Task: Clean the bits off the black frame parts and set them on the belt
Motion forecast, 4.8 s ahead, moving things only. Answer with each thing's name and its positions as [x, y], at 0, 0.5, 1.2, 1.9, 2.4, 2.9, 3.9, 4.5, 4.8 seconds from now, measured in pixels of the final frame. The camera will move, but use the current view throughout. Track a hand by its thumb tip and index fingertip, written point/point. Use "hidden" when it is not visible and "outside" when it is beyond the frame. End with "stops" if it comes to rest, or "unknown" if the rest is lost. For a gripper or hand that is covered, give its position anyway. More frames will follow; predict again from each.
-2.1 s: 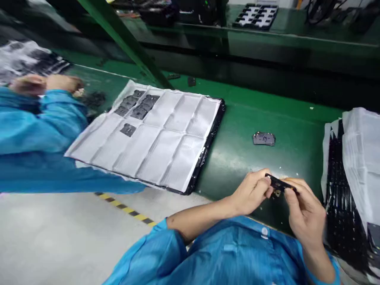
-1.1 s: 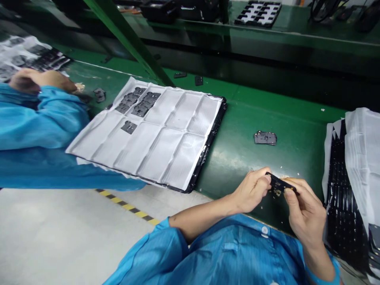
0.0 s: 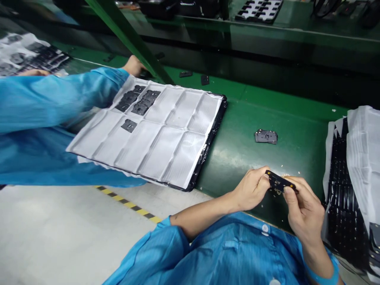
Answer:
black plastic frame part: [281, 182] [283, 180] [279, 183] [282, 189] [282, 189] [282, 186] [281, 189] [336, 184] outside
left hand: [271, 178]/[264, 186] [276, 173]/[280, 177] [271, 172]/[276, 178] [276, 181]/[282, 187] [281, 184]/[277, 186] [283, 185]/[272, 189] [281, 183]/[270, 188] [353, 176]/[351, 168] outside
right hand: [285, 188]/[277, 183] [287, 186]/[281, 183] [285, 189]/[280, 183] [293, 185]/[289, 199] [291, 185]/[283, 184] [291, 182]/[290, 197] [290, 186]/[284, 200] [277, 192]/[268, 186] [283, 201]/[274, 196]

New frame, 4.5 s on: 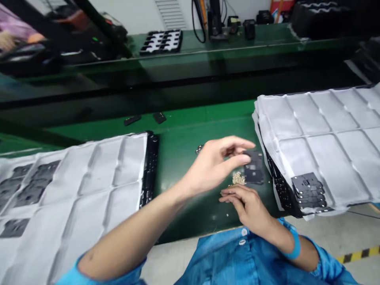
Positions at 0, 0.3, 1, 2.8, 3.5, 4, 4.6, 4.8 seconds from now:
black plastic frame part: [254, 167] [305, 176] [301, 169] stops
black plastic frame part: hidden hidden [207, 149] [271, 198] [264, 192] [305, 172] [267, 185] [267, 182]
left hand: [252, 158]/[252, 151] [313, 171]/[310, 166] [207, 155]/[204, 142] [298, 177]/[315, 170] [246, 201]/[258, 180] [279, 177]/[307, 166] [255, 208]/[260, 180] [248, 199]/[267, 173]
right hand: [230, 196]/[219, 197] [239, 200]/[228, 201] [231, 199]/[223, 202] [266, 184]/[250, 180] [258, 186]/[247, 172] [264, 184]/[246, 181] [268, 175]/[253, 162] [265, 174]/[253, 157]

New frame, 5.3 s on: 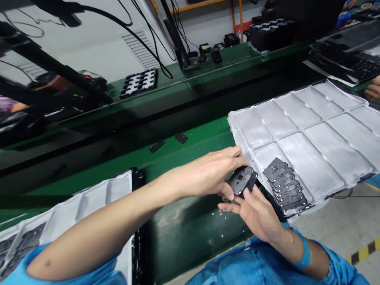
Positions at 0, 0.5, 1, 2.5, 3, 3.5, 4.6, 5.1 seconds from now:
black plastic frame part: [275, 169] [275, 169] [275, 169] [283, 159] [229, 204] [209, 213] [204, 217] [203, 220]
black plastic frame part: [241, 180] [232, 173] [224, 168] hidden hidden hidden [203, 193] [203, 193]
black plastic frame part: hidden [237, 196] [236, 210] hidden hidden hidden hidden hidden
left hand: [231, 191]/[249, 172] [268, 174]/[282, 159] [217, 185]/[230, 160] [284, 166]/[274, 155] [238, 198]/[231, 209] [213, 216]/[212, 219] [205, 227]/[206, 227] [208, 228]/[203, 233]
right hand: [243, 188]/[235, 173] [236, 203]/[225, 192] [232, 212]/[219, 217] [241, 188]/[235, 175] [236, 204]/[242, 208] [222, 211]/[232, 218] [213, 222]/[234, 229] [212, 224]/[232, 235]

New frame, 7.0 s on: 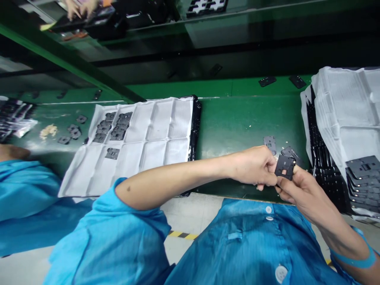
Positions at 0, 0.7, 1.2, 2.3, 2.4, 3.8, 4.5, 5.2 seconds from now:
black plastic frame part: [286, 166] [285, 167] [287, 166] [294, 167] [296, 170] hidden hidden hidden
black plastic frame part: [270, 144] [270, 144] [270, 144] [270, 144] [270, 144] hidden [280, 134] [365, 158]
black plastic frame part: [290, 153] [290, 153] [290, 153] hidden hidden [288, 154] [286, 161] hidden
left hand: [270, 184]/[269, 184] [269, 186]/[269, 183] [274, 184]/[271, 180] [292, 179]/[275, 182] [293, 181]/[274, 180] unknown
right hand: [269, 179]/[277, 179] [269, 180]/[276, 181] [271, 179]/[277, 179] [288, 174]/[290, 188] [296, 170]/[292, 191] [290, 161]/[292, 144] [302, 158]/[292, 144] unknown

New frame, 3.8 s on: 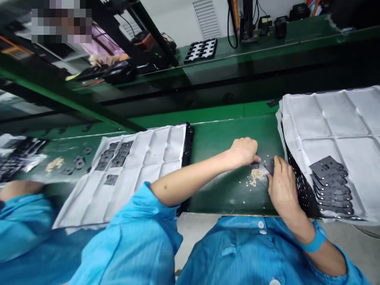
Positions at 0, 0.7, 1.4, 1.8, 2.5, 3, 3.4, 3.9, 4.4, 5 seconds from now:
black plastic frame part: hidden [256, 150] [325, 164] [328, 166] [327, 166] [326, 165] [326, 165] [326, 165] hidden hidden
black plastic frame part: [270, 166] [267, 174] hidden hidden hidden [274, 178] [278, 175] [306, 153] [318, 155] [321, 159]
right hand: [272, 173]/[272, 157] [279, 169]/[270, 157] unknown

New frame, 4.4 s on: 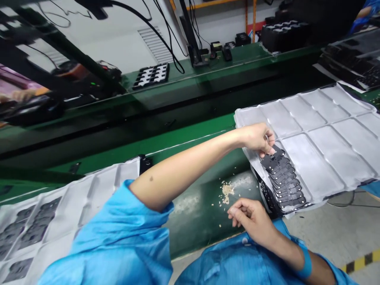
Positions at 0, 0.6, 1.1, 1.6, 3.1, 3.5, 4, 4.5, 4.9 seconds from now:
left hand: [273, 155]/[271, 149] [273, 151]/[274, 147] [279, 170]/[274, 155] [283, 197]/[292, 184] [212, 120]/[213, 118] [199, 111]/[198, 99] [230, 98]/[228, 96] [232, 100]/[236, 102] [179, 142]/[178, 137]
right hand: [227, 208]/[228, 218] [228, 214]/[222, 217] [228, 213]/[219, 217] [230, 216]/[221, 217] [239, 197]/[247, 218] unknown

